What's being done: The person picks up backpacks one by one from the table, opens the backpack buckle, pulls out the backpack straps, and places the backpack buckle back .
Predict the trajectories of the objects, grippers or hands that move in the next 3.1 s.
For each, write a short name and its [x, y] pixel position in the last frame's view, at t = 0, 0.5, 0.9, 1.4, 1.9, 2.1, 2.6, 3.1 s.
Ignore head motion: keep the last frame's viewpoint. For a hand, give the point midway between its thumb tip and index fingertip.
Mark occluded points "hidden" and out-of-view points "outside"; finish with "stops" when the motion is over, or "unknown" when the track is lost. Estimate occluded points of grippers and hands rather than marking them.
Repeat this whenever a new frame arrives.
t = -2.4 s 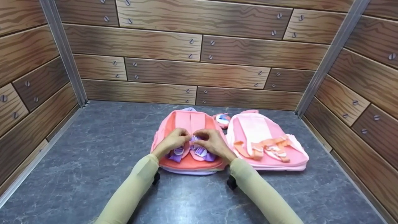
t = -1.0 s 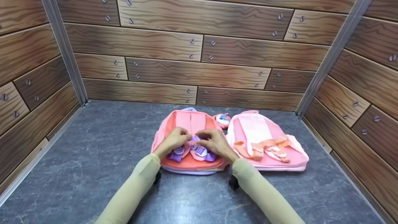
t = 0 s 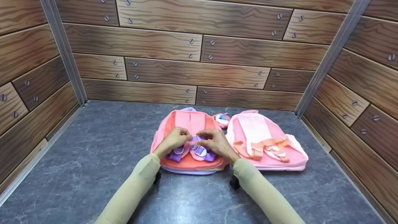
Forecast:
purple backpack strap with buckle: [195, 139] [196, 139] [196, 139] [197, 139] [198, 138] [200, 137] [203, 136] [204, 138]
right hand: [203, 141] [203, 141] [204, 141] [204, 141] [207, 140] [209, 139] [217, 135] [218, 136]

